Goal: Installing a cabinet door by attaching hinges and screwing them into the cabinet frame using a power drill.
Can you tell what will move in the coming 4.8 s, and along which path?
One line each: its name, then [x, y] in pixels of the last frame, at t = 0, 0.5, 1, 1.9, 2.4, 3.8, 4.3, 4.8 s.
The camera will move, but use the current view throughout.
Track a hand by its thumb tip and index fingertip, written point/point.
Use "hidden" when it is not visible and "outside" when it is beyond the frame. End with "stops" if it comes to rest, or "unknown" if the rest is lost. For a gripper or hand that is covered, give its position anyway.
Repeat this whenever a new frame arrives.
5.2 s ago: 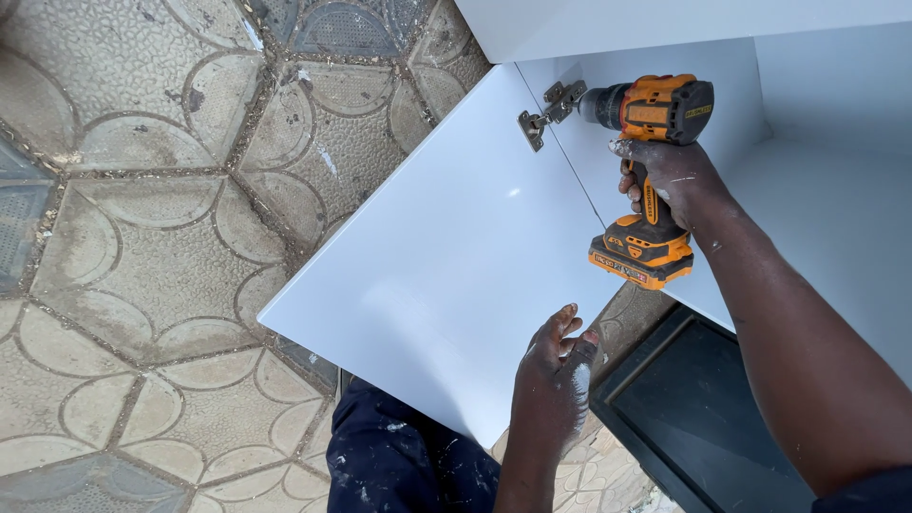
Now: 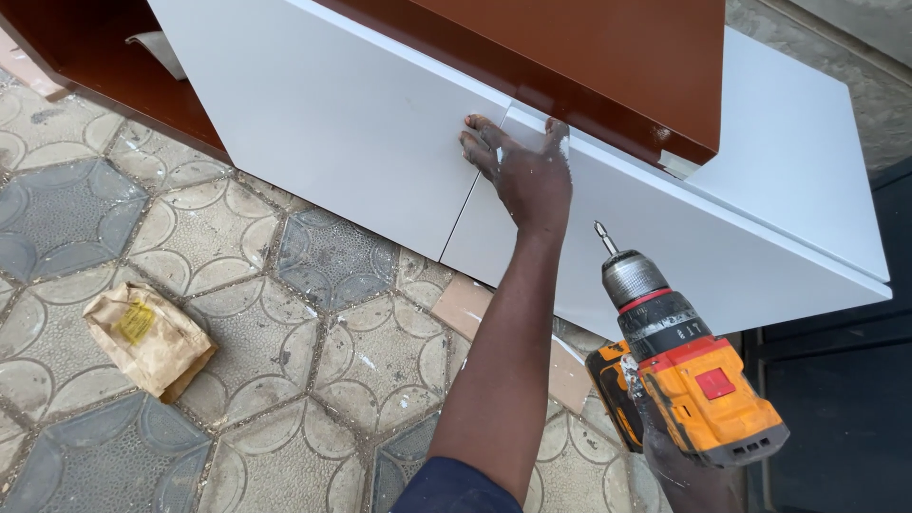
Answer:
orange and black cordless drill: [681, 373] [654, 409] [610, 466] [517, 363] [511, 328] [600, 357] [584, 366] [521, 322]
white hinged cabinet door: [641, 249] [665, 316] [471, 407] [421, 452] stops
left hand: [553, 127]/[469, 122] [503, 186]/[468, 175] [376, 401]/[359, 418] [505, 493]/[477, 484] [520, 454]/[505, 446] [553, 486]/[561, 486] [551, 475]/[554, 460] [526, 464]/[532, 450]

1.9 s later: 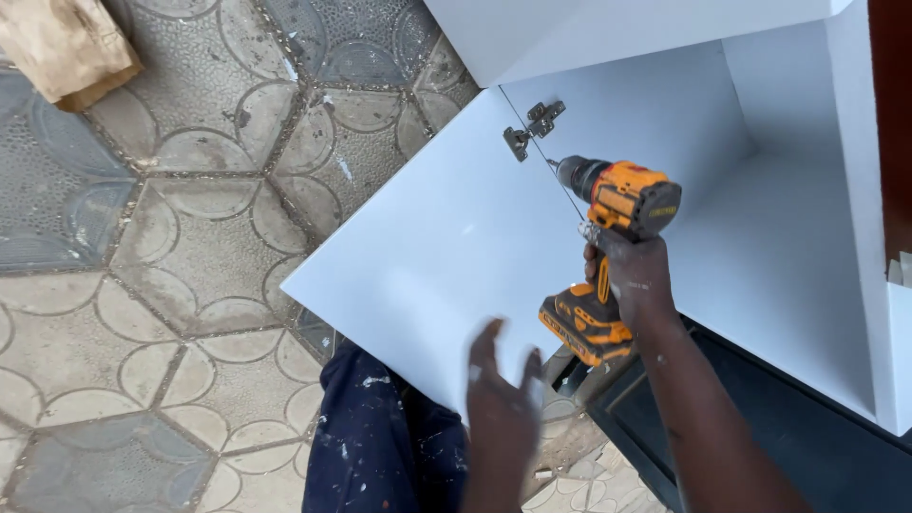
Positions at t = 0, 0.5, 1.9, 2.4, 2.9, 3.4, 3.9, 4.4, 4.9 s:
orange and black cordless drill: [616, 235] [625, 185] [675, 261] [657, 262] [633, 181] [634, 169] [631, 164] [642, 161] [646, 162]
left hand: [536, 356]/[499, 325] [579, 336]/[546, 307] [588, 372]/[591, 374] [593, 364]/[590, 343] [585, 352]/[580, 329] stops
right hand: [596, 238]/[592, 233] [601, 191]/[605, 185] [659, 261]/[657, 257] [643, 266]/[640, 261] [612, 189]/[615, 182] [613, 177]/[616, 169] [609, 172]/[611, 164] [616, 176]/[621, 166] [620, 178]/[626, 167]

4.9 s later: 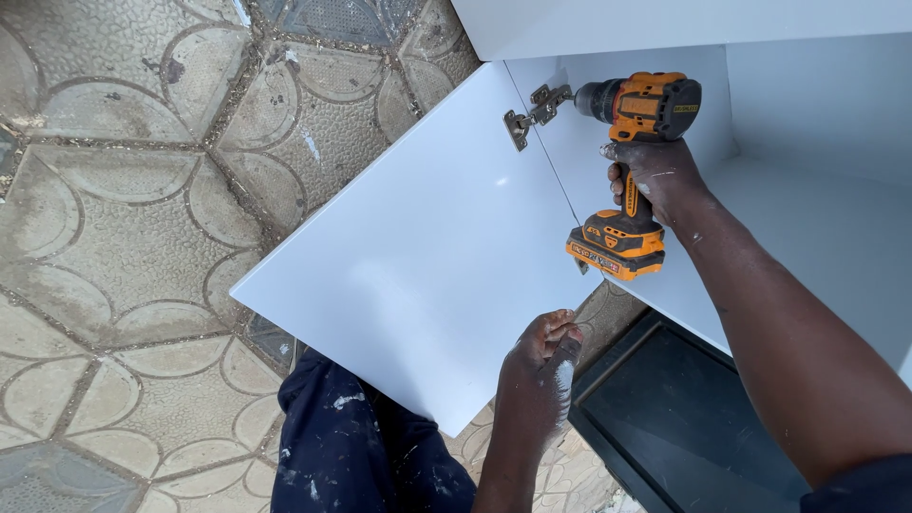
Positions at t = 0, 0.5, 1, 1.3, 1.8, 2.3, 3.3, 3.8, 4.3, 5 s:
orange and black cordless drill: [638, 140] [636, 139] [634, 138] [633, 138] [643, 126] [640, 130] [630, 135] [624, 133] [623, 129] [626, 124]
white hinged cabinet door: [428, 252] [428, 252] [428, 252] [428, 252] [428, 252] [428, 252] [409, 246] stops
left hand: [573, 341]/[569, 319] [575, 337]/[570, 319] [573, 337]/[568, 319] [570, 338]/[567, 319] [569, 338]/[567, 320] [567, 335]/[564, 319] [350, 177]/[341, 177] stops
right hand: [610, 155]/[616, 143] [606, 154]/[612, 142] [606, 155]/[610, 142] [603, 155]/[609, 142] [612, 133]/[618, 130] [611, 130]/[611, 128] [605, 138]/[606, 147] [597, 144]/[599, 151] [598, 143]/[595, 153] [597, 136]/[600, 148]

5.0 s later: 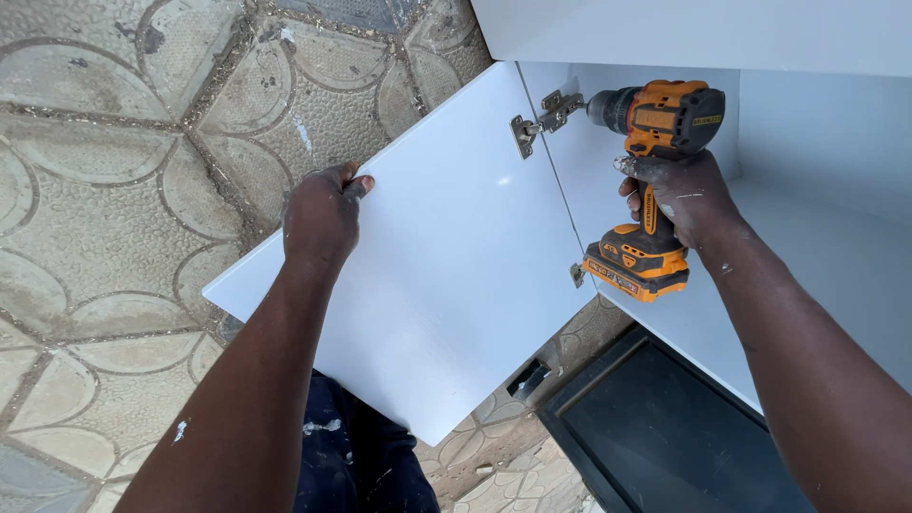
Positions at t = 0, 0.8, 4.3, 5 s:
orange and black cordless drill: [658, 151] [657, 156] hidden [796, 451]
white hinged cabinet door: [422, 256] [421, 256] [892, 228] [846, 279]
left hand: [364, 180]/[355, 175] [364, 181]/[354, 174] outside outside

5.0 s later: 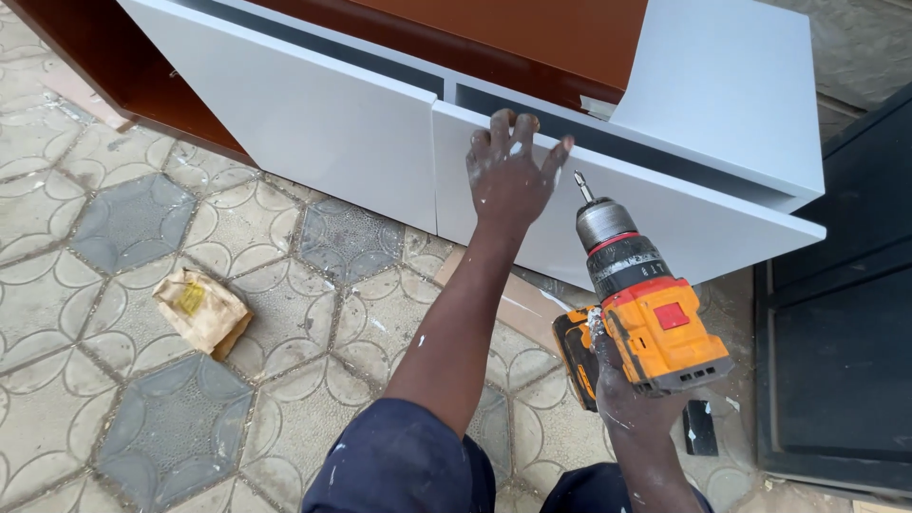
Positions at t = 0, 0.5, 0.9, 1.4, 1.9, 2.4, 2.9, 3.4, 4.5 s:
orange and black cordless drill: [644, 311] [661, 327] [632, 328] [596, 355] [520, 247] [480, 192] [473, 189] [486, 188] [581, 230]
white hinged cabinet door: [598, 207] [594, 206] [622, 226] [561, 301] [487, 329] [477, 341] [460, 346] stops
left hand: [562, 143]/[528, 127] [497, 100]/[433, 123] [503, 114]/[450, 123] [371, 252]/[378, 256] [370, 355]/[353, 364] [369, 375]/[353, 381] [500, 314]/[498, 325] [490, 283]/[506, 288] [501, 287]/[509, 289]
right hand: [601, 339]/[634, 325] [628, 348]/[646, 334] [609, 362]/[639, 342] [559, 404]/[569, 373] [513, 278]/[518, 272] [470, 204]/[473, 208] [465, 201]/[469, 197] [476, 196]/[481, 197] [574, 241]/[572, 238]

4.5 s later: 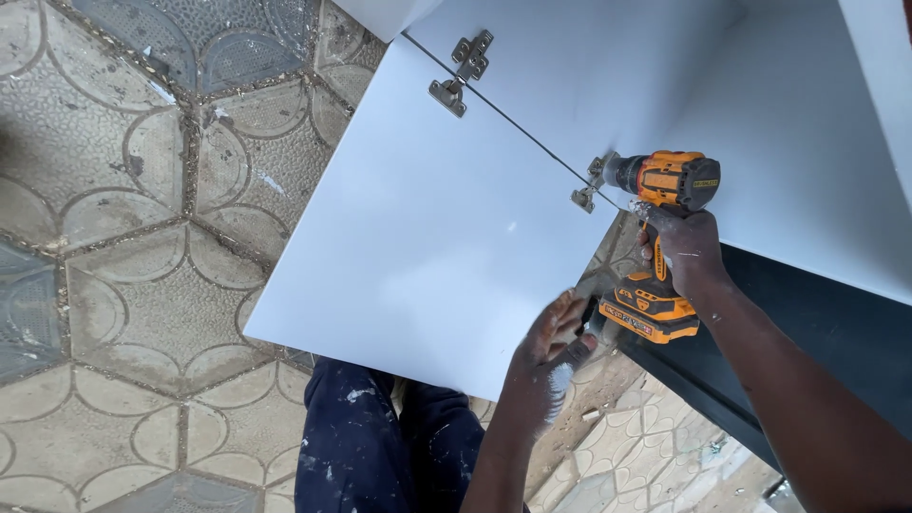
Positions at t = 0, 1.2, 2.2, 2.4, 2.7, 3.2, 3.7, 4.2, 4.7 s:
orange and black cordless drill: [664, 211] [567, 115] [557, 90] [561, 89] [563, 82] stops
left hand: [593, 341]/[570, 293] [518, 301]/[497, 253] [517, 295]/[503, 253] [514, 294]/[503, 253] stops
right hand: [648, 221]/[644, 210] [545, 114]/[552, 119] [531, 97]/[537, 100] [537, 95]/[540, 90] [540, 100]/[539, 94] [530, 92]/[530, 93] [530, 98]/[538, 94] [530, 103]/[528, 105] [530, 101]/[536, 90]

